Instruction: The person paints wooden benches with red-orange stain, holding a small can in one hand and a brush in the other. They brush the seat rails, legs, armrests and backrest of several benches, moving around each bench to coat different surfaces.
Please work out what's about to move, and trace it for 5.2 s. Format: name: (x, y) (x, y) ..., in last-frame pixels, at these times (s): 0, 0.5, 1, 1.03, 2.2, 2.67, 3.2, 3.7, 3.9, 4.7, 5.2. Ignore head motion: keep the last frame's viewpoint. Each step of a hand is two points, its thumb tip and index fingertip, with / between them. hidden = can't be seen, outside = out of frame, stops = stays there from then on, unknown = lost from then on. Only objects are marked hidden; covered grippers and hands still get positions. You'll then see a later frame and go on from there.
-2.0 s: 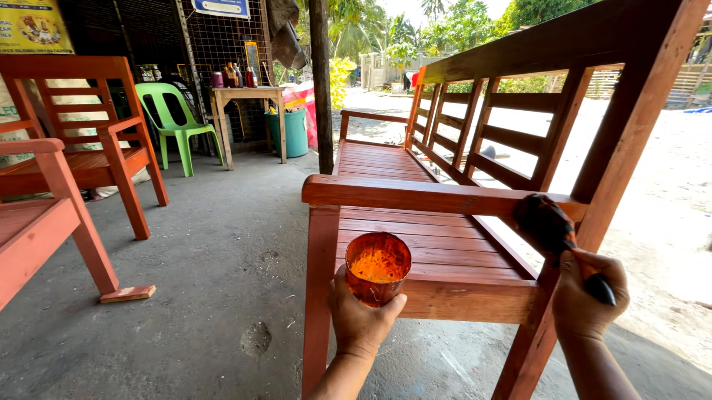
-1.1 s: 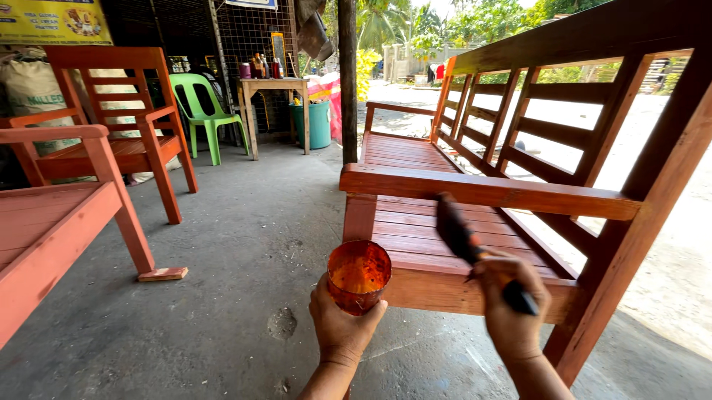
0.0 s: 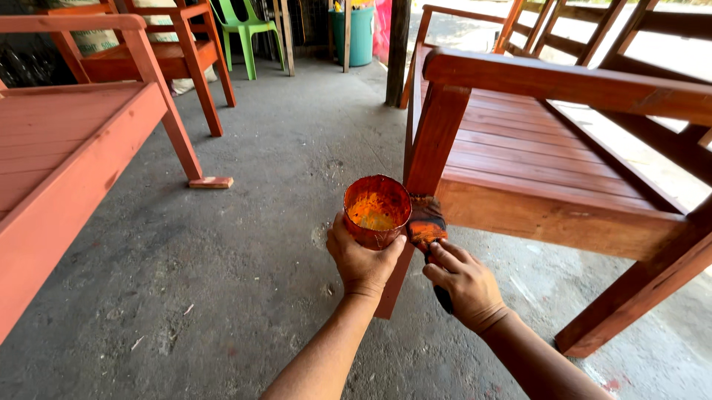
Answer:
small orange-stained can: (376, 211) (357, 235) (355, 239) (354, 241) (349, 256) (360, 222) (350, 221) (341, 238) (341, 239) (354, 231) (362, 217)
paintbrush with black and yellow handle: (432, 247) (408, 276) (410, 261) (405, 270) (381, 316) (427, 201) (425, 211) (376, 310) (371, 323) (372, 310) (394, 253)
left hand: (399, 237)/(344, 211) (379, 260)/(325, 234) (377, 265)/(322, 239) (376, 268)/(322, 241) (365, 282)/(315, 253) (381, 247)/(329, 224) (370, 243)/(321, 221) (360, 261)/(311, 236) (360, 262)/(310, 237) (369, 256)/(323, 229) (378, 241)/(332, 216)
right hand: (436, 278)/(428, 269) (421, 289)/(418, 286) (415, 265)/(411, 260) (412, 274)/(408, 268) (387, 320)/(381, 315) (436, 205)/(434, 203) (435, 217)/(433, 219) (385, 320)/(383, 317) (379, 332)/(377, 329) (375, 313)/(370, 310) (402, 257)/(402, 256)

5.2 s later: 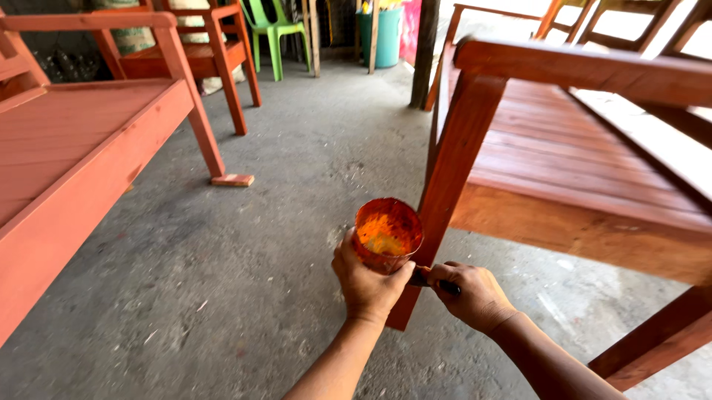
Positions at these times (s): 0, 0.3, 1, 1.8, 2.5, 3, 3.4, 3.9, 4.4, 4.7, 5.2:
small orange-stained can: (387, 233) (387, 227) (409, 236) (447, 269) (448, 249) (404, 237) (400, 238) (394, 232) (382, 241) (394, 239) (387, 251)
paintbrush with black and yellow handle: (425, 278) (463, 208) (484, 179) (461, 283) (517, 221) (508, 160) (504, 186) (507, 176) (474, 245) (457, 278) (460, 258)
left hand: (406, 263)/(352, 230) (410, 255)/(353, 226) (429, 265)/(371, 232) (476, 300)/(424, 244) (461, 283)/(428, 230) (426, 270)/(383, 228) (420, 270)/(378, 230) (418, 262)/(375, 226) (404, 271)/(354, 234) (416, 269)/(370, 229) (409, 284)/(359, 245)
right hand: (435, 283)/(435, 282) (469, 215)/(469, 209) (488, 201)/(486, 194) (464, 295)/(447, 283) (541, 216)/(541, 211) (540, 180)/(524, 176) (523, 183)/(514, 183) (521, 169)/(525, 172) (484, 262)/(497, 256) (463, 287)/(473, 279) (470, 276)/(481, 270)

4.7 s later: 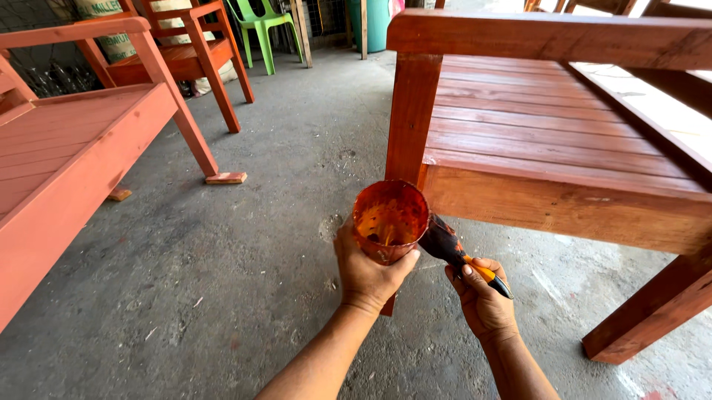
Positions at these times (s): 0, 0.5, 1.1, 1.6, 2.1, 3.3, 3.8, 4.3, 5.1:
small orange-stained can: (389, 220) (384, 233) (360, 245) (372, 250) (362, 265) (352, 262) (368, 253) (365, 237) (379, 206)
paintbrush with black and yellow handle: (461, 258) (462, 236) (448, 256) (416, 310) (407, 311) (413, 318) (440, 275) (428, 259) (448, 217)
left hand: (414, 250)/(363, 211) (409, 266)/(355, 229) (385, 275)/(329, 240) (393, 281)/(340, 246) (383, 297)/(333, 260) (375, 292)/(325, 257) (389, 283)/(340, 246) (388, 268)/(338, 231) (401, 237)/(347, 200)
right hand: (467, 266)/(477, 258) (473, 255)/(485, 247) (457, 270)/(465, 269) (416, 304)/(421, 303) (405, 305)/(409, 303) (415, 311)/(419, 310) (449, 273)/(447, 270) (448, 273)/(443, 267) (448, 213)/(451, 209)

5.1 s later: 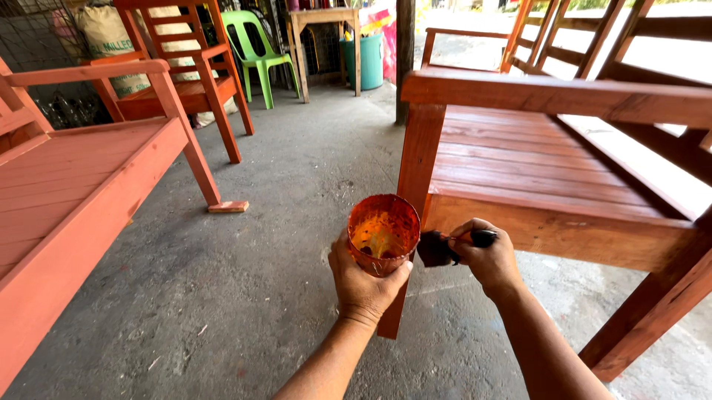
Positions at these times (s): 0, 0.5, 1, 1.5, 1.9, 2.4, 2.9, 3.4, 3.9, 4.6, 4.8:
small orange-stained can: (383, 233) (398, 218) (401, 222) (434, 230) (436, 238) (468, 279) (484, 291) (488, 264) (447, 255) (431, 251) (435, 250)
paintbrush with black and yellow handle: (451, 244) (503, 171) (469, 239) (607, 249) (622, 256) (535, 270) (491, 300) (511, 275) (551, 237) (598, 259) (678, 276)
left hand: (406, 264)/(350, 227) (423, 249)/(366, 212) (427, 251)/(370, 216) (462, 260)/(405, 223) (459, 270)/(406, 228) (478, 299)/(437, 248) (502, 317)/(461, 258) (496, 297)/(461, 238) (459, 287)/(422, 238) (449, 284)/(408, 235) (456, 284)/(411, 234)
right hand: (451, 240)/(453, 237) (516, 169)/(523, 167) (467, 238)/(474, 240) (609, 254)/(619, 256) (611, 257)/(618, 264) (561, 285)/(543, 267) (492, 313)/(485, 303) (511, 288)/(508, 282) (573, 248)/(573, 244) (600, 266)/(609, 263) (675, 273)/(682, 277)

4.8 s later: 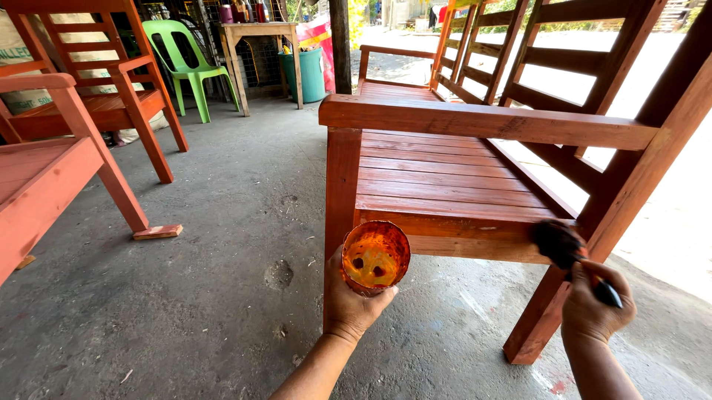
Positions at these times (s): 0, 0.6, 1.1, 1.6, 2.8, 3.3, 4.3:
small orange-stained can: (374, 257) (376, 253) (406, 248) (398, 247) (341, 244) (318, 243) (335, 249)
paintbrush with black and yellow handle: (577, 260) (511, 259) (568, 277) (544, 271) (524, 257) (397, 250) (407, 268)
left hand: (396, 289)/(350, 244) (398, 283)/(352, 239) (428, 280)/(387, 246) (420, 279)/(378, 240) (370, 270)/(314, 237) (348, 268)/(292, 239) (363, 275)/(308, 241)
right hand: (575, 258)/(580, 261) (509, 269)/(515, 265) (553, 281)/(562, 285) (531, 270)/(542, 273) (522, 266)/(521, 265) (396, 267)/(401, 263) (408, 283)/(408, 280)

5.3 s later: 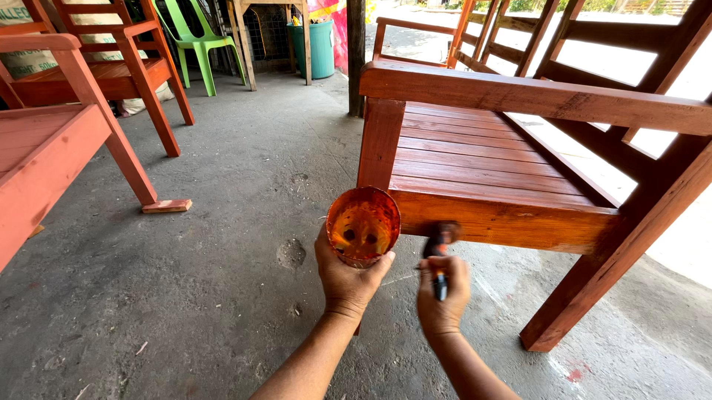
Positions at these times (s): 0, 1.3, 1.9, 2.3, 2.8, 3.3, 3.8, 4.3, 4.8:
small orange-stained can: (363, 227) (401, 231) (403, 235) (394, 232) (354, 230) (381, 224) (368, 229) (382, 219) (398, 222)
paintbrush with black and yellow handle: (437, 257) (571, 273) (567, 295) (550, 265) (408, 267) (578, 251) (458, 232) (486, 186) (617, 188)
left hand: (391, 255)/(332, 220) (429, 261)/(374, 220) (428, 265)/(372, 224) (421, 263)/(363, 219) (384, 257)/(328, 222) (411, 253)/(354, 219) (398, 257)/(341, 221) (409, 248)/(353, 211) (427, 251)/(371, 211)
right hand: (422, 259)/(434, 262) (566, 270)/(575, 277) (554, 300)/(563, 302) (537, 261)/(547, 268) (399, 271)/(407, 269) (572, 252)/(580, 253) (449, 235)/(458, 235) (488, 176)/(490, 171) (607, 185)/(605, 181)

